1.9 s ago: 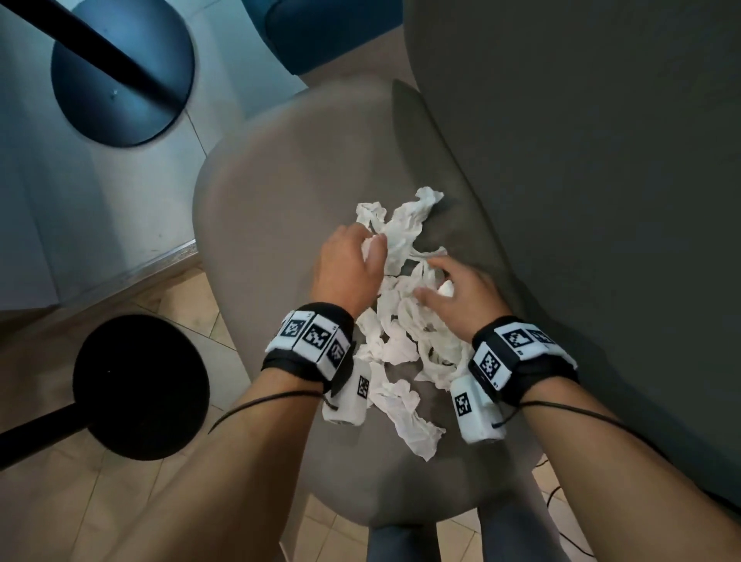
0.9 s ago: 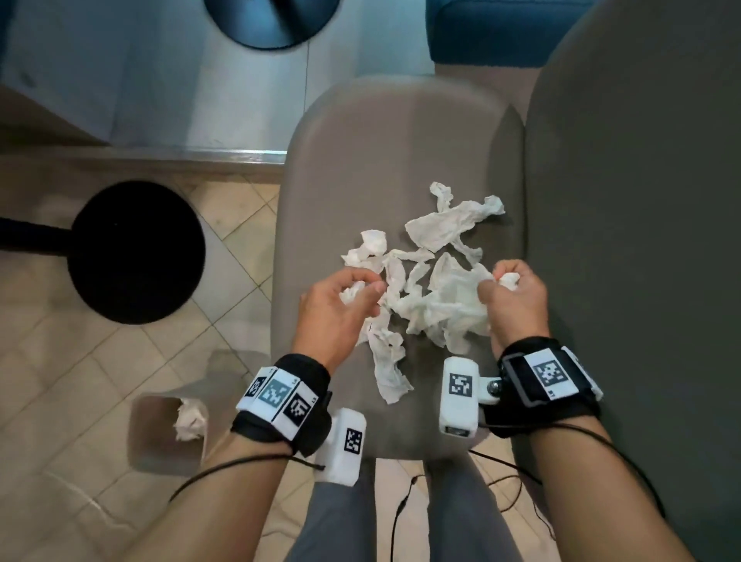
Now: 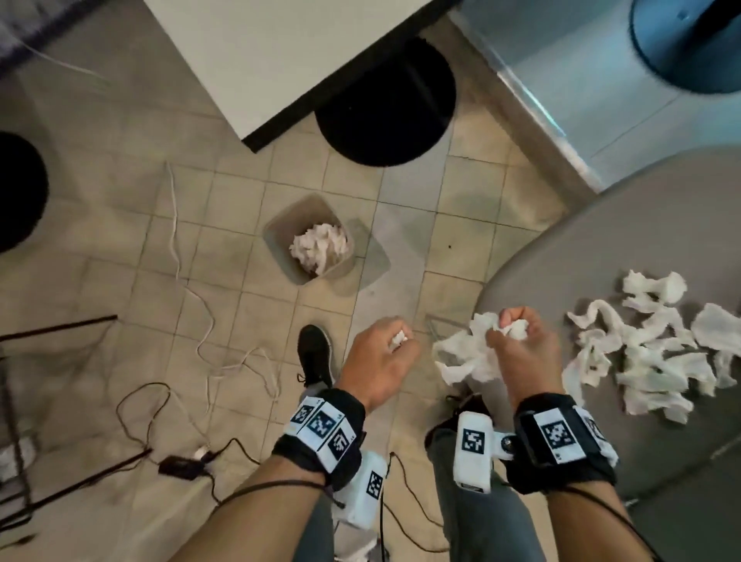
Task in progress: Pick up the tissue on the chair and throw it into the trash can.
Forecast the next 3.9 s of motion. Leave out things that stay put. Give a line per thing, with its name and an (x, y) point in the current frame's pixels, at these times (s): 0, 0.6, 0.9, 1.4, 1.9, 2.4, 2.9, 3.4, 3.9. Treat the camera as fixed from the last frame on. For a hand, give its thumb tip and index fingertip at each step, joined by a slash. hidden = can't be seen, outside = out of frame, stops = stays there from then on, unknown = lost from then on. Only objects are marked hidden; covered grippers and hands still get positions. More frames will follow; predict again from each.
crumpled white tissue bunch: (475, 348) (330, 245) (319, 238) (314, 247) stops
left hand: (417, 344)/(408, 354) (289, 266)/(286, 240) (300, 255)/(286, 225) (272, 282)/(278, 274) (438, 353)/(450, 348) (673, 348)/(671, 338) (661, 303)/(663, 293) (709, 297)/(702, 302) (648, 300)/(655, 305)
right hand: (490, 339)/(500, 329) (304, 225)/(300, 219) (285, 228)/(302, 213) (326, 262)/(332, 252) (531, 375)/(529, 358) (703, 445)/(714, 430) (664, 407)/(687, 394) (717, 418)/(724, 404) (675, 398)/(672, 390)

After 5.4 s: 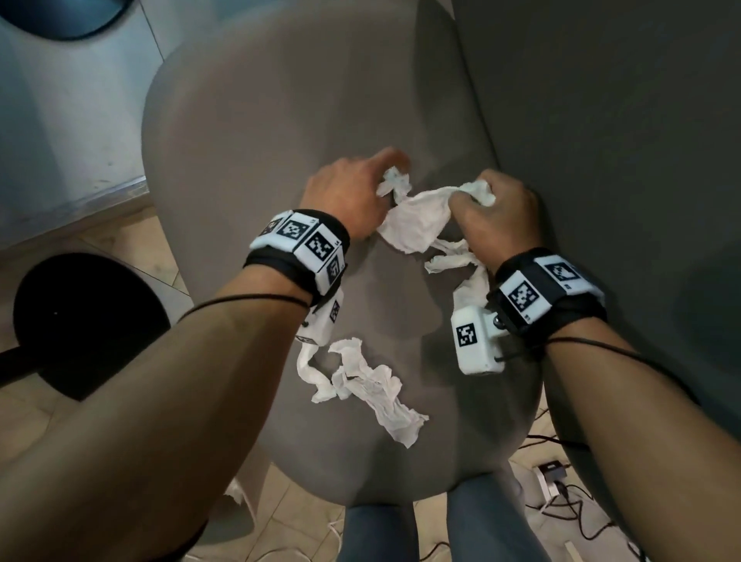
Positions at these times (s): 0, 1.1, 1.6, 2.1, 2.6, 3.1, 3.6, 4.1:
wide crumpled white tissue: (423, 217) (446, 304) (418, 382) (415, 361) (488, 420) outside outside outside
white tissue strips: (376, 392) (376, 392) (376, 392) (374, 391) (376, 401) (322, 496) outside outside
left hand: (385, 189)/(402, 165) (302, 367)/(293, 355) (287, 362)/(287, 352) (373, 410)/(352, 401) (372, 435)/(367, 436) (319, 551)/outside outside outside
right hand: (462, 197)/(476, 211) (458, 280)/(469, 254) (425, 365)/(396, 352) (405, 363)/(412, 354) (477, 391)/(479, 394) (395, 548)/(394, 552) outside outside

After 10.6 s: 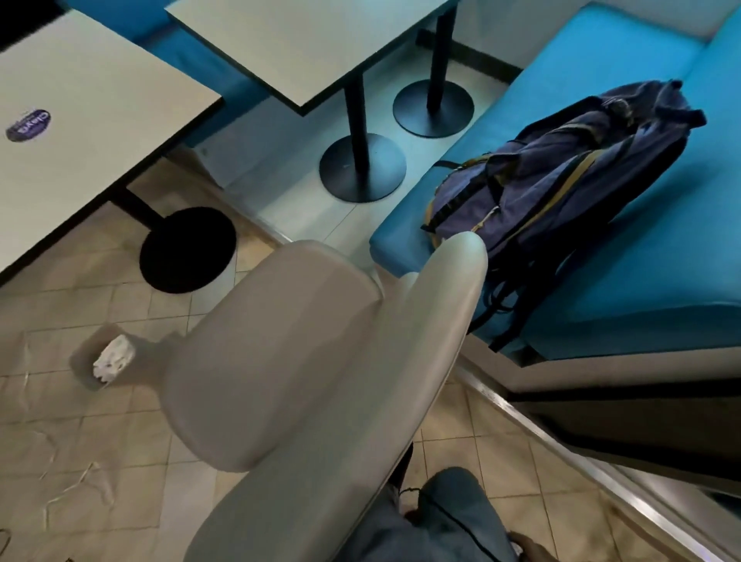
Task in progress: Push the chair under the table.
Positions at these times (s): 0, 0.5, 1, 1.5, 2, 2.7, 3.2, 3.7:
grey padded chair: (318, 388) (318, 388) (318, 388) (318, 388) (318, 388) (318, 388) (318, 388) (99, 203)

